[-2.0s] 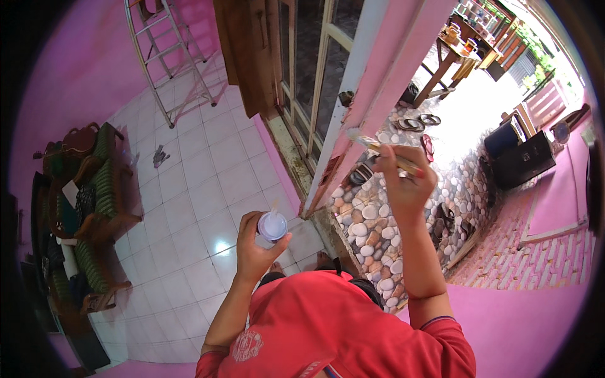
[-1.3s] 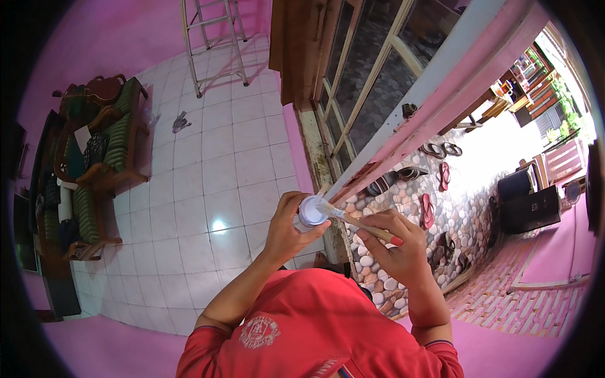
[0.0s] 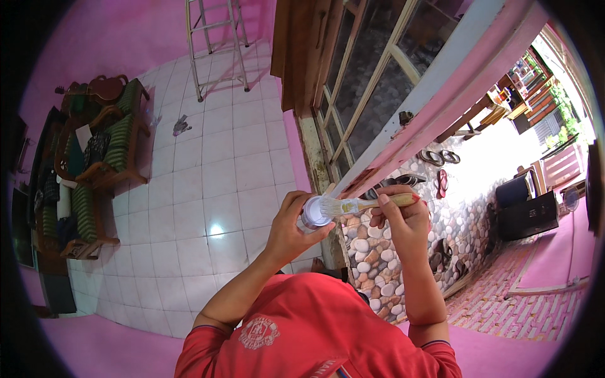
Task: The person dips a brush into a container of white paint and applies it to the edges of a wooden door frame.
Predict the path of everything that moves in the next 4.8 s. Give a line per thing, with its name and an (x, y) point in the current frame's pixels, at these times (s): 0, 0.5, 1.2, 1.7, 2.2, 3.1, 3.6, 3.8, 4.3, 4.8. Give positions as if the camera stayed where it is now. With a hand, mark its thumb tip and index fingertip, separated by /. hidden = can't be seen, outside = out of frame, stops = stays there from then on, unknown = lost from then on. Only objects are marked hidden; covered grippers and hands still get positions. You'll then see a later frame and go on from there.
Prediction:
wooden-handled paintbrush: (367, 204) (375, 199) (458, 146) hidden hidden hidden hidden hidden hidden hidden
small container of white paint: (316, 214) (324, 209) (326, 201) (310, 194) (301, 183) (296, 174) (289, 170) (287, 170) (286, 172) (284, 175)
left hand: (331, 227)/(317, 198) (340, 223)/(325, 192) (337, 215)/(322, 191) (328, 204)/(311, 184) (318, 195)/(302, 174) (311, 186)/(294, 165) (305, 183)/(288, 161) (303, 183)/(285, 162) (302, 184)/(284, 164) (301, 187)/(282, 168)
right hand: (382, 198)/(380, 195) (401, 187)/(395, 193) (492, 145)/(483, 152) unknown

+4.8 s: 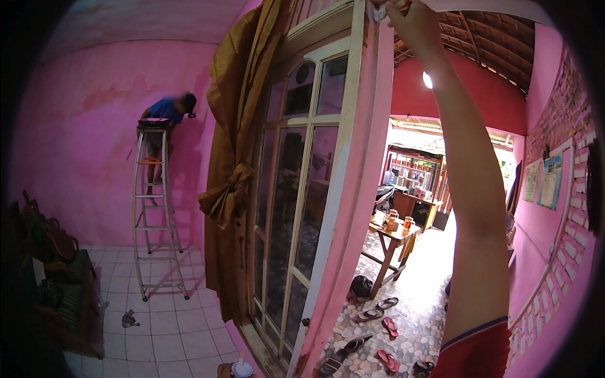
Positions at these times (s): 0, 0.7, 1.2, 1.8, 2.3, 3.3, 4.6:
wooden-handled paintbrush: (389, 8) (395, 30) (399, 31) (400, 10) (399, 12) (386, 3) (380, 68)
right hand: (394, 2)/(400, 5) (397, 14)/(403, 22) (400, 18)/(407, 27) (407, 1)/(409, 10) (409, 3)/(411, 13) outside (383, 49)/(395, 53)

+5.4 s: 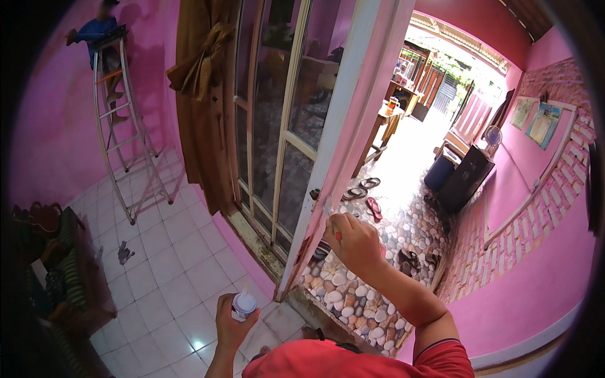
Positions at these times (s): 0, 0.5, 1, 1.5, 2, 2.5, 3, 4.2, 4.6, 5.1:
wooden-handled paintbrush: (334, 223) (382, 148) (318, 251) (344, 251) (344, 279) (283, 251) (263, 236) (232, 236) (252, 237) (262, 250)
small container of white paint: (243, 305) (246, 308) (246, 309) (238, 314) (224, 298) (214, 264) (228, 243) (234, 236) (236, 232) (239, 232)
left hand: (259, 313)/(241, 299) (260, 315)/(243, 300) (261, 316)/(244, 301) (250, 321)/(235, 305) (237, 308)/(224, 289) (225, 274)/(217, 254) (231, 256)/(232, 234) (234, 251)/(242, 228) (236, 246)/(245, 222) (237, 246)/(247, 223)
right hand: (333, 223)/(338, 225) (372, 152)/(381, 149) (319, 257)/(321, 254) (348, 256)/(350, 256) (340, 272)/(339, 267) (289, 257)/(290, 251) (272, 252)/(272, 249) (229, 242)/(234, 236) (260, 239)/(263, 240) (280, 256)/(278, 256)

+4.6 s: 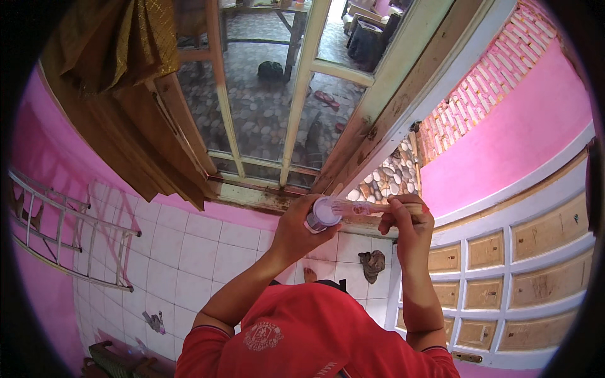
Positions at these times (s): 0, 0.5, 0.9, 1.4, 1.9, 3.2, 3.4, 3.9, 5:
wooden-handled paintbrush: (374, 208) (368, 209) (404, 191) hidden hidden hidden hidden hidden hidden
small container of white paint: (323, 215) (324, 212) (320, 216) (297, 208) (292, 185) (288, 183) (285, 185) (280, 189) (272, 193)
left hand: (338, 228)/(324, 197) (337, 227)/(326, 196) (331, 230)/(320, 205) (312, 220)/(301, 199) (303, 196)/(291, 177) (301, 194)/(287, 179) (298, 197)/(283, 183) (292, 200)/(278, 187) (284, 203)/(270, 188)
right hand: (392, 203)/(389, 202) (398, 203)/(392, 204) (433, 189)/(424, 189) unknown

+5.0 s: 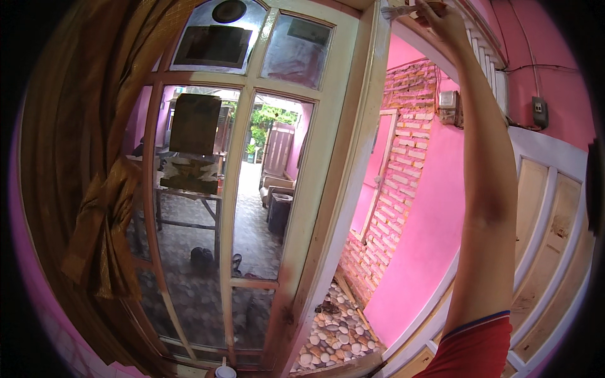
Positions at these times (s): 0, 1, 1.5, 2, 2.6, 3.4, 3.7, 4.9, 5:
wooden-handled paintbrush: (410, 9) (403, 44) (405, 49) (389, 137) (397, 65) (394, 105) (396, 90) (404, 51) (406, 47)
small container of white paint: (225, 373) (225, 372) (226, 377) outside outside stops
left hand: outside/(221, 370) outside/(223, 368) outside/(224, 372) outside outside stops
right hand: (417, 2)/(417, 8) (408, 49)/(405, 41) (409, 52)/(409, 49) (398, 113)/(403, 132) (404, 41)/(406, 58) (412, 96)/(406, 96) (412, 84)/(408, 84) (415, 49)/(417, 52) (418, 42)/(419, 45)

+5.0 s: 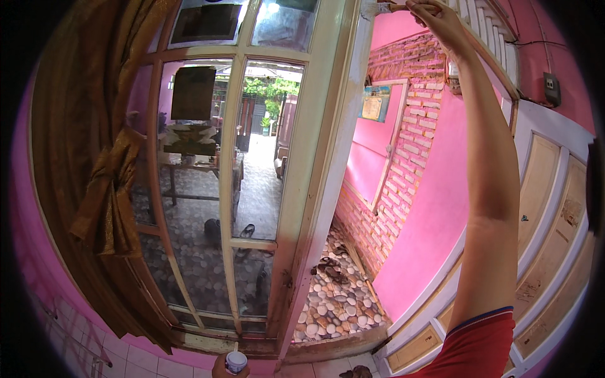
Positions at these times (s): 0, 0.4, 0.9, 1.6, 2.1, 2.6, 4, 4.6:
wooden-handled paintbrush: (397, 8) (395, 45) outside outside (393, 78) (392, 72) (407, 15) (411, 7)
right hand: (408, 2)/(412, 6) (413, 38)/(409, 41) outside outside (413, 72)/(409, 73) (411, 69)/(406, 72) (422, 15)/(419, 16) (423, 6)/(419, 9)

